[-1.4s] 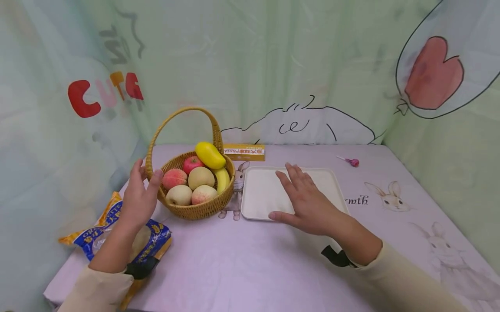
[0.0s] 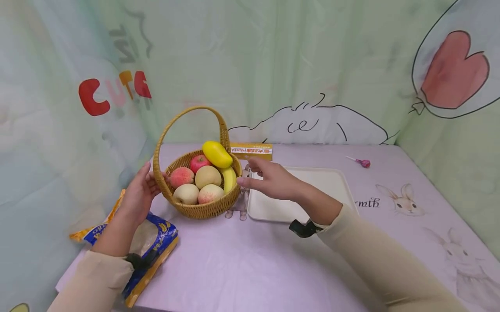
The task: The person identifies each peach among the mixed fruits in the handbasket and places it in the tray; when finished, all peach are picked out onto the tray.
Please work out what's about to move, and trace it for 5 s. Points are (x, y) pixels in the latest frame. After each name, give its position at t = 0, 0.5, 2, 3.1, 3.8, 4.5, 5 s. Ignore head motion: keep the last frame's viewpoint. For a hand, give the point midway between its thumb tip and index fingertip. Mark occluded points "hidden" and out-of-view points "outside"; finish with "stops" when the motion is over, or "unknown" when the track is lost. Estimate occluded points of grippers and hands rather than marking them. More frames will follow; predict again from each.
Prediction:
pale yellow round fruit: (209, 178) (209, 178) (209, 178) (207, 176) (207, 175) (209, 170) (211, 165)
right hand: (253, 172) (237, 174) (215, 173) (214, 174) (216, 171) (219, 171) (221, 164)

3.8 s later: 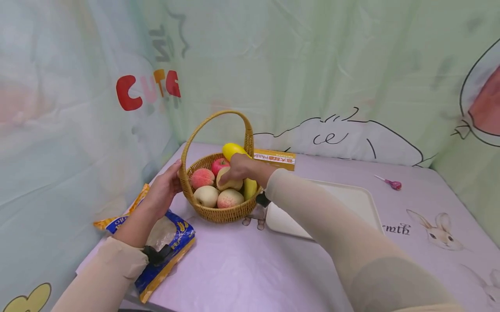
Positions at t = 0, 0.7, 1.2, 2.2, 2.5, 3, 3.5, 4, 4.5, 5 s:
pale yellow round fruit: (228, 179) (231, 175) (234, 171) (242, 169) (251, 168) (268, 169) (280, 170) (286, 173) (285, 179) (284, 179)
right hand: (238, 177) (241, 177) (244, 171) (251, 168) (260, 165) (276, 166) (288, 168) (295, 172) stops

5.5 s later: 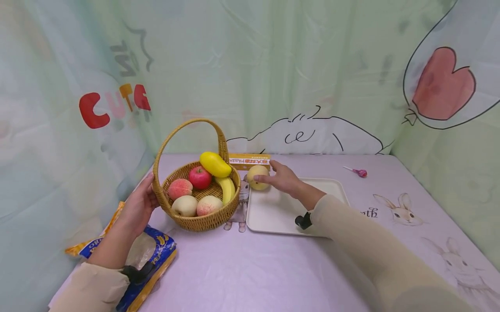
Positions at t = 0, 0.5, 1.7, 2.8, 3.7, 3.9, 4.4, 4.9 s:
right hand: (271, 168) (266, 163) (235, 171) (219, 190) (214, 205) (213, 206) (216, 208) (215, 203)

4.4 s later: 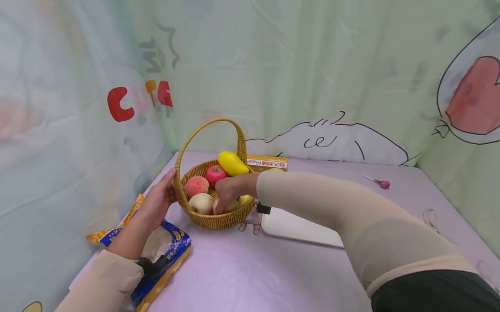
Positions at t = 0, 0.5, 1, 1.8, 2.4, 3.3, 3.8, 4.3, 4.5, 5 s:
cream and pink peach: (227, 205) (225, 203) (225, 198) (232, 186) (243, 181) (270, 179) (278, 195) (280, 200) stops
right hand: (232, 208) (231, 204) (234, 198) (240, 186) (249, 179) (277, 177) (285, 191) (287, 197) stops

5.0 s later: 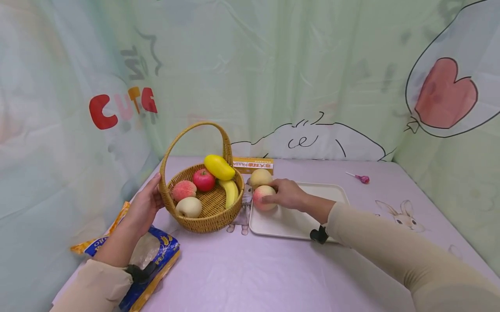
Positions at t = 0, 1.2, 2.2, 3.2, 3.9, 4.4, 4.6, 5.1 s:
right hand: (274, 195) (273, 176) (242, 170) (213, 189) (198, 200) stops

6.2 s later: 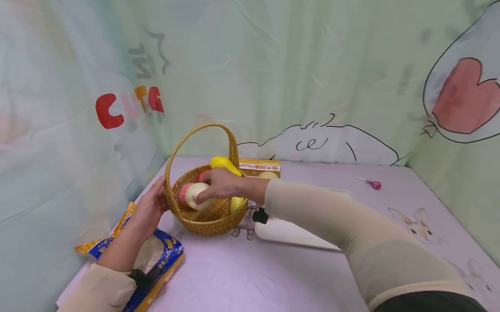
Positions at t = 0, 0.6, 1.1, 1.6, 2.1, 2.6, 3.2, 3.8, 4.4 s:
ivory round fruit: (198, 196) (213, 186) (232, 180) (252, 178) (278, 173) (292, 182) (293, 187) stops
right hand: (211, 196) (224, 185) (243, 179) (263, 178) (290, 171) (305, 181) (304, 183) (288, 172) (264, 170)

